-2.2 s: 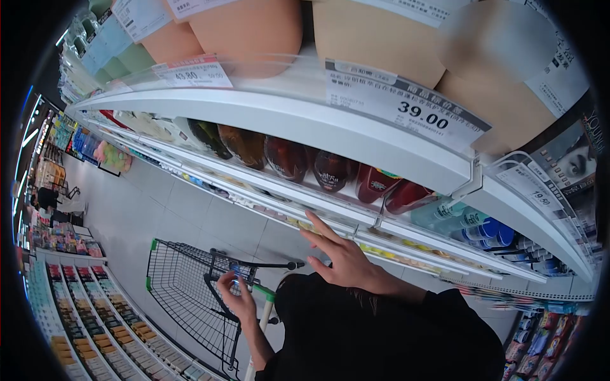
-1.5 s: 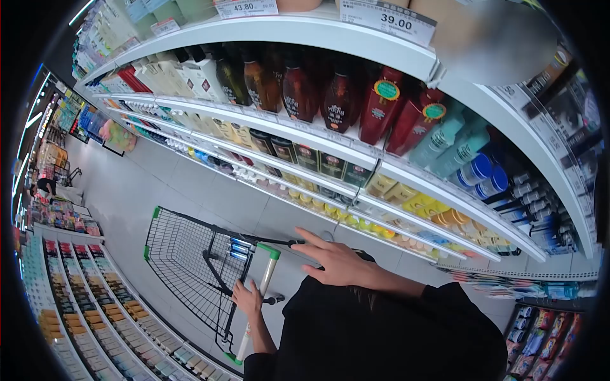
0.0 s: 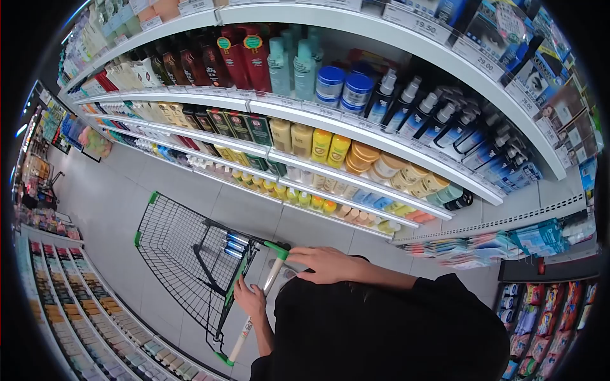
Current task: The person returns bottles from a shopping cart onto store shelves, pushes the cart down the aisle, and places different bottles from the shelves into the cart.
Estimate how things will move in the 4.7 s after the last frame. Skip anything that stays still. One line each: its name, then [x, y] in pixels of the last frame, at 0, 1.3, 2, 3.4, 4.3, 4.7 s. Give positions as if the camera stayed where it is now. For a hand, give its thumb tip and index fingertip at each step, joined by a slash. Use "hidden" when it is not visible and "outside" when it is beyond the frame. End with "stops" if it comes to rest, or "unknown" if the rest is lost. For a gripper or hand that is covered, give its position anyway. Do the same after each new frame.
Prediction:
black wire shopping cart with green trim: [198, 263] [287, 306] [297, 324] [294, 284] [290, 290] [273, 297]
blue and black pump bottle: [235, 246] [235, 246] [235, 246] [235, 246] [295, 278] [282, 288]
blue and black pump bottle: [233, 252] [233, 252] [233, 252] [305, 280] [302, 280] [289, 290]
left hand: [253, 286]/[240, 276] [316, 339]/[311, 339] [339, 349]/[331, 345] [303, 274]/[296, 280] [301, 271]/[297, 273] [291, 281]/[283, 280]
right hand: [302, 276]/[291, 260] [355, 298]/[340, 285] [372, 298]/[363, 292] [390, 291]/[373, 288] [380, 294]/[366, 292] [375, 294]/[359, 291]

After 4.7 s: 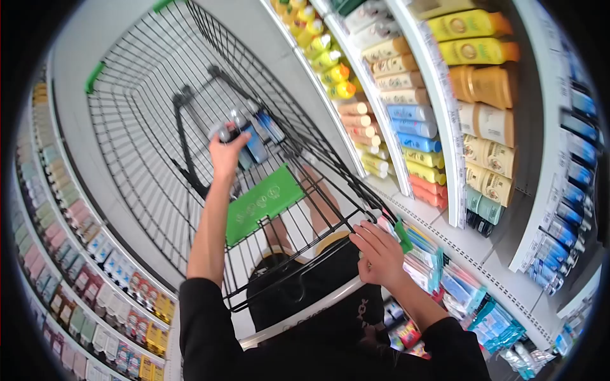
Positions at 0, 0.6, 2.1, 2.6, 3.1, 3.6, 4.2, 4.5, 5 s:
black wire shopping cart with green trim: [212, 148] [283, 76] stops
blue and black pump bottle: [250, 139] outside hidden [588, 210] [585, 201] [577, 191] stops
blue and black pump bottle: [236, 150] [322, 346] [371, 216] [406, 173] [390, 175] [433, 177] [554, 234] [554, 224] [561, 227]
left hand: [248, 135]/[236, 126] [351, 328]/[323, 297] [369, 206]/[355, 186] [398, 177]/[389, 158] [385, 181]/[372, 160] [424, 175]/[417, 159] [552, 210]/[540, 180] [543, 215]/[538, 194] [542, 217]/[547, 207]
right hand: [369, 255]/[354, 236] [368, 244]/[369, 223] [583, 228]/[586, 224] [575, 198]/[580, 201] [578, 198]/[583, 201] [575, 206]/[580, 207] [553, 234]/[560, 202] [551, 227]/[554, 205] [560, 231]/[563, 213]

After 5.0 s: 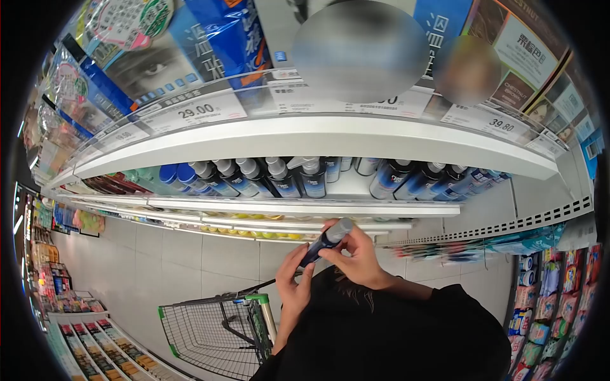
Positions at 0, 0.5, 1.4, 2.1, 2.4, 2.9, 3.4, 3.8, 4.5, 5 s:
black wire shopping cart with green trim: [217, 333] [217, 333] [214, 337] [216, 337] [223, 334] [230, 353] outside outside [260, 356] [269, 351]
blue and black pump bottle: [322, 245] [361, 189] [340, 174] stops
blue and black spray bottle with silver cap: hidden hidden [237, 302] [237, 302] [237, 302] [237, 302] [237, 302] [237, 302] [287, 303] [293, 308]
left hand: [309, 263]/[307, 251] [245, 305]/[241, 300] [265, 316]/[273, 320] [268, 315]/[275, 321] [266, 314]/[273, 321] [272, 315]/[279, 321] [313, 338]/[307, 334] [310, 349]/[302, 348] [329, 350]/[326, 349] [330, 350]/[325, 349]
right hand: [319, 255]/[323, 221] [349, 202]/[375, 171] [328, 187]/[347, 160] [339, 211]/[354, 185] [312, 368]/[322, 363] outside outside outside [292, 316]/[290, 305] [294, 315]/[291, 306]

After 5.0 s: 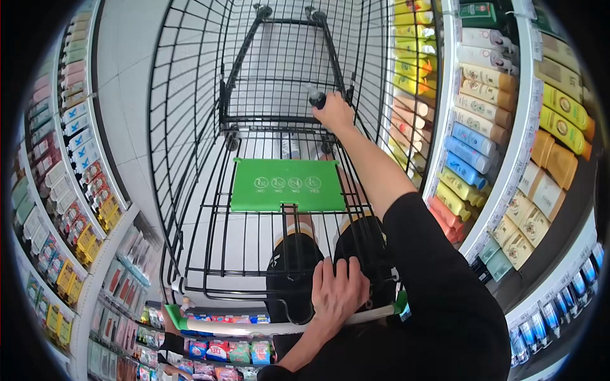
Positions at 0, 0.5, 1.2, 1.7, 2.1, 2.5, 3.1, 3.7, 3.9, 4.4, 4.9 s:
black wire shopping cart with green trim: [284, 119] [405, 80] [471, 83] [517, 88] stops
blue and black spray bottle with silver cap: [321, 101] [380, 124] [513, 342] [521, 337] [529, 322] [529, 325] [558, 324] [558, 311] stops
left hand: [355, 273]/[352, 259] [383, 256]/[371, 253] [395, 191]/[372, 180] [510, 353]/[519, 334] [512, 350]/[526, 327] [518, 334]/[536, 316] [530, 327]/[541, 318] [512, 335]/[514, 328] [504, 376]/[508, 371] outside/[496, 379] [514, 354]/[512, 348]
right hand: [314, 109]/[328, 99] [402, 150]/[411, 124] [529, 361]/[541, 346] [534, 349]/[545, 337] [539, 343]/[550, 326] [541, 351]/[545, 343] unknown

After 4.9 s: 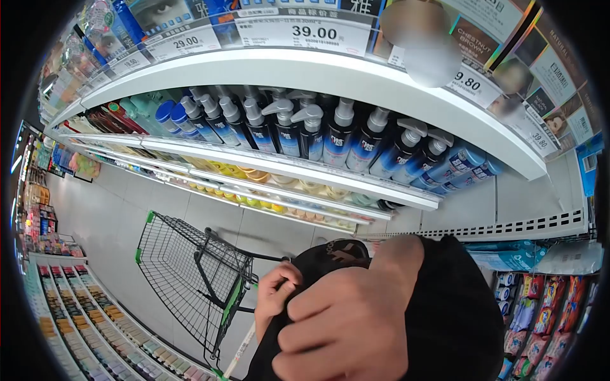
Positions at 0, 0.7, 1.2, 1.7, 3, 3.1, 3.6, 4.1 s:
black wire shopping cart with green trim: [196, 280] [200, 280] [203, 280] [205, 280] [189, 300] [187, 302] [183, 316] [184, 332]
left hand: [297, 285]/[297, 282] [235, 308]/[232, 306] [248, 309]/[236, 305] [263, 298]/[254, 293] [249, 346]/[240, 343] [246, 346]/[237, 344] [239, 352]/[231, 350] [243, 358]/[234, 357]
right hand: outside outside [330, 301]/[352, 307] [258, 286]/[242, 275] [267, 286]/[250, 280] [263, 288]/[247, 281] [251, 294]/[235, 290] [241, 300]/[224, 299]

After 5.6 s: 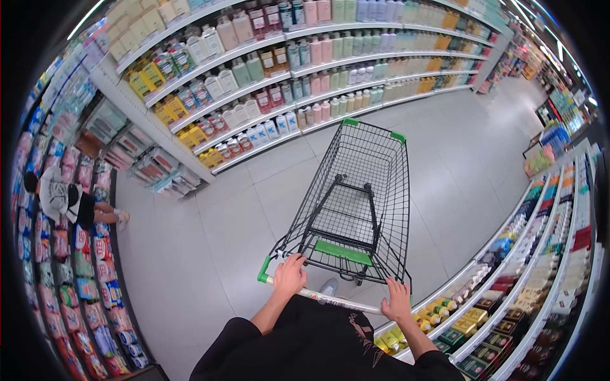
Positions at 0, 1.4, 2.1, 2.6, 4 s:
black wire shopping cart with green trim: [351, 208] [279, 161] [272, 131] [275, 111] [268, 79]
left hand: [301, 271]/[304, 260] [237, 183]/[236, 184] [229, 149]/[229, 150] [230, 122]/[230, 122] [247, 95]/[247, 95]
right hand: [385, 301]/[389, 281] [314, 242]/[319, 220] [288, 210]/[299, 192] [276, 182]/[290, 167] [206, 51]/[220, 39]

